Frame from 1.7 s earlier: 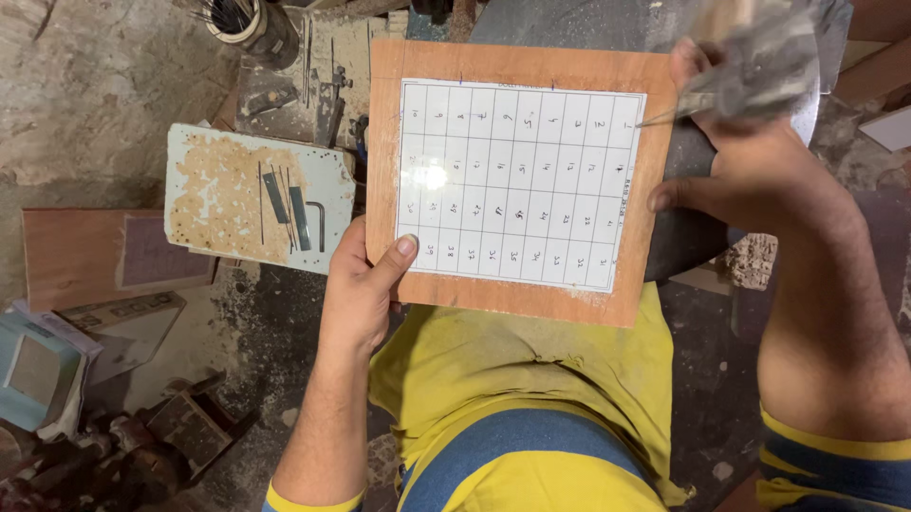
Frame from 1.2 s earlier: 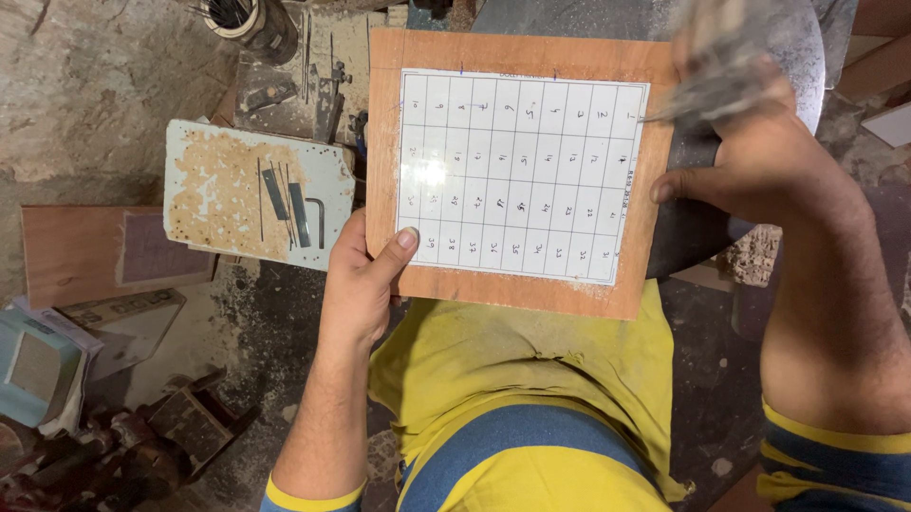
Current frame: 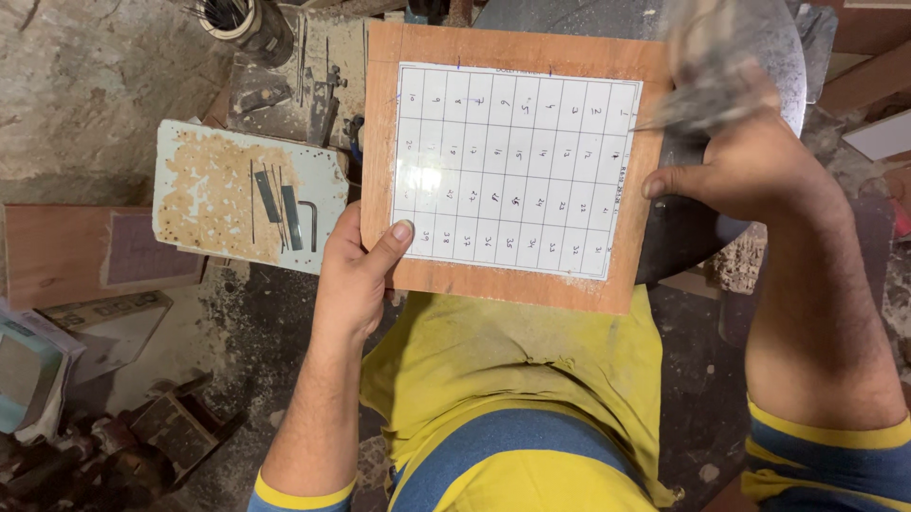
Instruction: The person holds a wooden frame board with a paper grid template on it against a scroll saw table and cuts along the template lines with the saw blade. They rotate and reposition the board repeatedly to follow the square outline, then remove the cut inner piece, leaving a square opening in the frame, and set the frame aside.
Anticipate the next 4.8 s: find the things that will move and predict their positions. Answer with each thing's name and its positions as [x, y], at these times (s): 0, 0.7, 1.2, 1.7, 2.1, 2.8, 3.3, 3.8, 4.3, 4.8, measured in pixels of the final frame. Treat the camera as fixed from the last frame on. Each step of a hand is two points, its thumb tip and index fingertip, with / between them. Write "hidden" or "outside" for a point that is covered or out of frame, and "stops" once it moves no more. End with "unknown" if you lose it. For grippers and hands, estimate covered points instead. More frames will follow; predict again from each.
wooden frame board: [512, 166] [517, 159] [517, 154] [517, 150] [515, 149] [516, 140] [519, 134] [523, 128] [524, 122] [526, 117]
inner wood piece with white paper grid: [512, 169] [517, 163] [517, 158] [517, 154] [514, 153] [516, 141] [519, 135] [523, 129] [524, 124] [526, 119]
left hand: [403, 224]/[399, 207] [404, 216]/[401, 203] [405, 212]/[400, 198] [407, 209]/[401, 196] [406, 209]/[401, 195] [406, 197]/[402, 184] [406, 191]/[403, 180] [408, 187]/[402, 173] [410, 180]/[405, 171] [410, 176]/[405, 167]
right hand: [646, 189]/[651, 109] [652, 184]/[681, 38] [652, 179]/[662, 105] [650, 176]/[655, 98] [647, 176]/[648, 106] [656, 158]/[664, 96] [665, 155]/[667, 95] [664, 145]/[674, 89] [660, 130]/[689, 64] [672, 136]/[665, 119]

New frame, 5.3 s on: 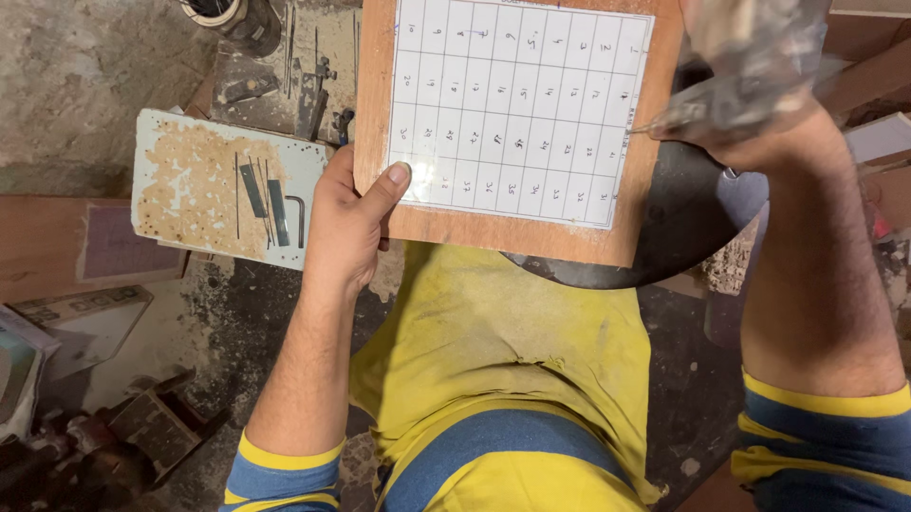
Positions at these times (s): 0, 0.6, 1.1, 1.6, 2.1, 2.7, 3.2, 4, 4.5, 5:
wooden frame board: [515, 107] [516, 102] [516, 97] [519, 82] [517, 82] [518, 75] [516, 71] [524, 61] [519, 57] [519, 52]
inner wood piece with white paper grid: [515, 108] [516, 102] [516, 97] [519, 82] [517, 82] [518, 75] [516, 71] [524, 62] [519, 59] [519, 53]
left hand: [400, 166]/[395, 151] [400, 158]/[393, 146] [400, 154]/[394, 139] [403, 144]/[399, 125] [400, 144]/[394, 125] [399, 137]/[395, 119] [398, 134]/[395, 115] [405, 129]/[399, 111] [404, 122]/[399, 101] [405, 118]/[400, 97]
right hand: [677, 116]/[670, 67] [673, 110]/[662, 81] [665, 104]/[664, 64] [655, 120]/[681, 55] [633, 237]/[657, 115] [636, 231]/[644, 121] [636, 227]/[661, 91] [641, 211]/[654, 109] [648, 213]/[656, 133] [635, 200]/[677, 53]

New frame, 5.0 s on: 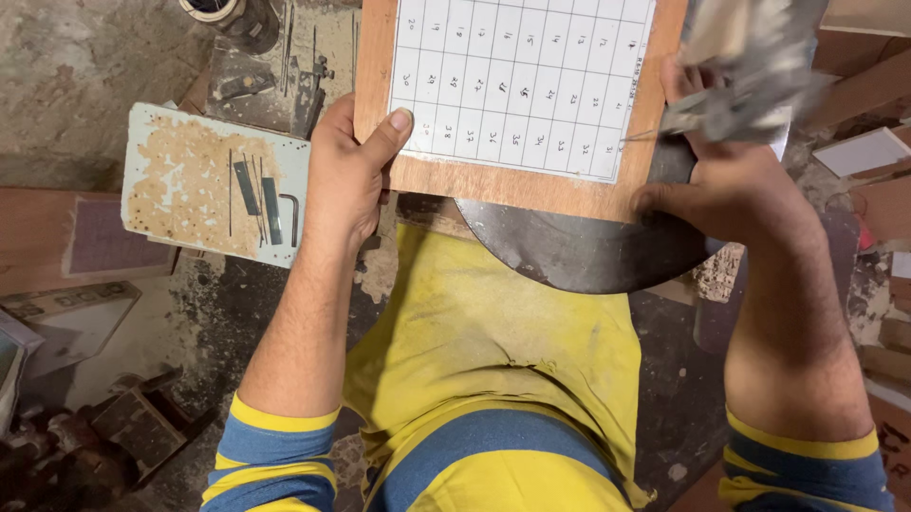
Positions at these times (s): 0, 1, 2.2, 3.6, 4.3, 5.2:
wooden frame board: [517, 54] [519, 49] [523, 44] [520, 33] [493, 43] [499, 232]
inner wood piece with white paper grid: [517, 55] [519, 49] [523, 42] [520, 33] [493, 49] [499, 233]
left hand: [402, 117]/[397, 96] [402, 107]/[398, 87] [404, 94]/[397, 75] [404, 98]/[400, 78] [383, 139]/[386, 126] [442, 293]/[459, 293]
right hand: [628, 204]/[672, 60] [640, 196]/[645, 129] [644, 184]/[648, 127] [648, 170]/[648, 158] [596, 228]/[645, 161] [639, 169]/[633, 121]

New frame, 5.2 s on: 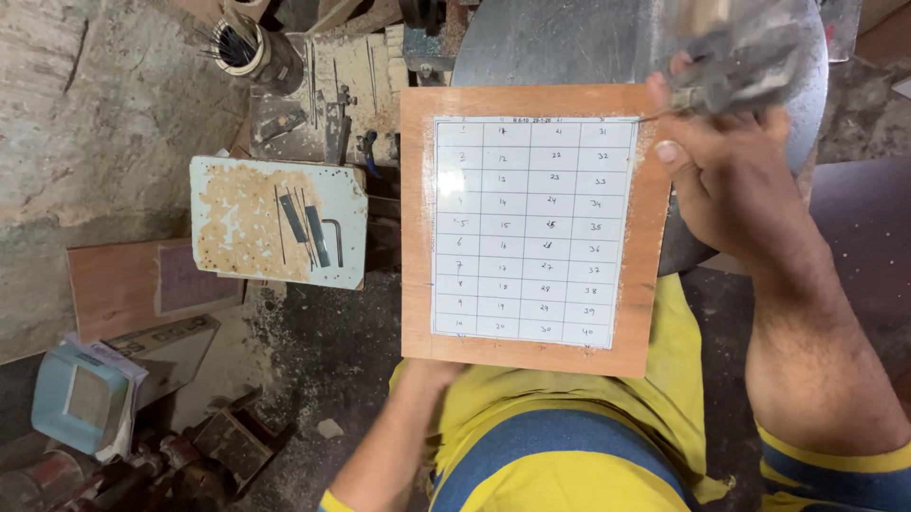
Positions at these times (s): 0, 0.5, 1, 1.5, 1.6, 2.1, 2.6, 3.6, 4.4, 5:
wooden frame board: [531, 229] [537, 224] [539, 222] [540, 214] [541, 213] [541, 226] [541, 220] [541, 199] stops
inner wood piece with white paper grid: [531, 230] [535, 228] [538, 224] [537, 216] [539, 215] [540, 228] [540, 221] [539, 201] stops
left hand: [484, 295]/[501, 293] [439, 288]/[446, 267] [442, 288]/[447, 266] [443, 283]/[447, 260] [444, 284]/[448, 260] [448, 292]/[453, 264] [447, 287]/[454, 265] [444, 273]/[449, 245] [451, 273]/[455, 245] [451, 271]/[455, 246]
right hand: [665, 147]/[653, 98] [663, 139]/[652, 92] [670, 136]/[651, 107] [681, 126]/[669, 71] [676, 129]/[658, 88] [673, 136]/[654, 93] [679, 128]/[663, 73] [684, 117]/[663, 75] [676, 103]/[661, 38] [682, 101]/[668, 41]

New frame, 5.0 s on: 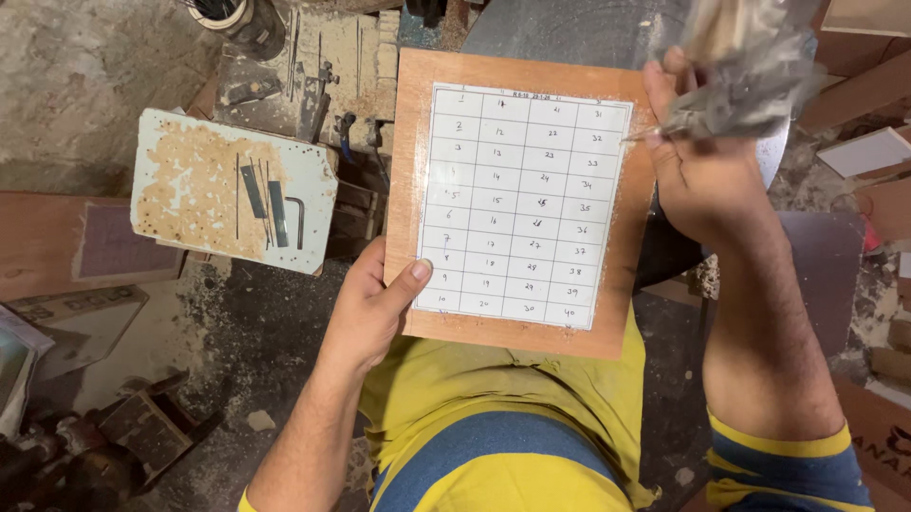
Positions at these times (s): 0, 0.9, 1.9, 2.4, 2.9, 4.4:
wooden frame board: [520, 203] [515, 195] [512, 201] [515, 193] [535, 187] [578, 161]
inner wood piece with white paper grid: [520, 205] [514, 197] [515, 204] [522, 200] [522, 200] [258, 224]
left hand: [421, 266]/[427, 241] [410, 254]/[417, 230] [414, 253]/[419, 235] [413, 255]/[414, 228] [437, 237]/[403, 191] [274, 254]/[285, 245]
right hand: [660, 131]/[655, 72] [657, 138]/[658, 76] [697, 127]/[716, 102] [698, 173]/[710, 169] [696, 250]/[675, 243] [683, 299]/[645, 246]

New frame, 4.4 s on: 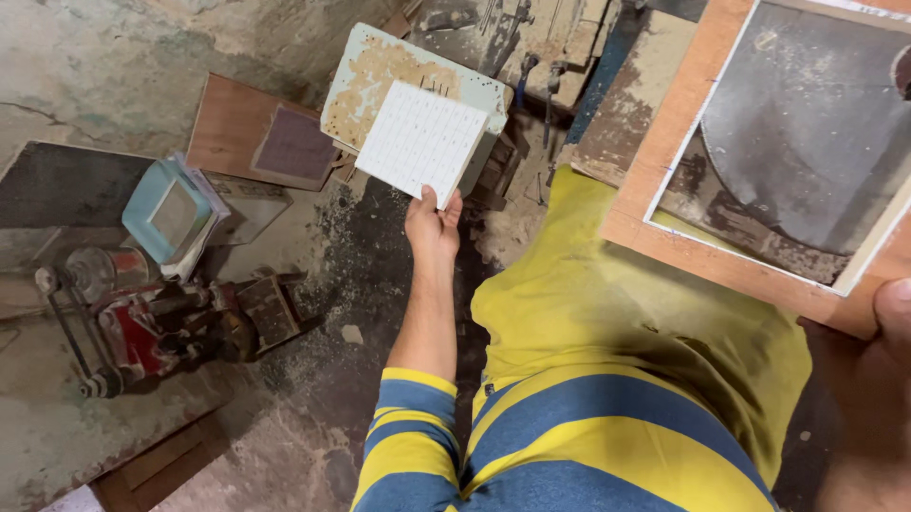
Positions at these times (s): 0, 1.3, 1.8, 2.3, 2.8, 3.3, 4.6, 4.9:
wooden frame board: [797, 128] [768, 90] [807, 42] [788, 30] [835, 10] [866, 15] [866, 29] [862, 25]
inner wood piece with white paper grid: [421, 142] [449, 142] stops
left hand: [424, 175]/[433, 171] [560, 194]/[551, 180] [728, 225]/[741, 167] [724, 217]/[731, 157] [735, 204]/[752, 144] [747, 156]/[792, 90] [768, 115]/[816, 45] [769, 123]/[813, 50]
right hand: [895, 300]/[849, 240] [818, 267]/[789, 257] outside [863, 190]/outside outside [782, 211]/outside [784, 182]/outside [788, 186]/outside

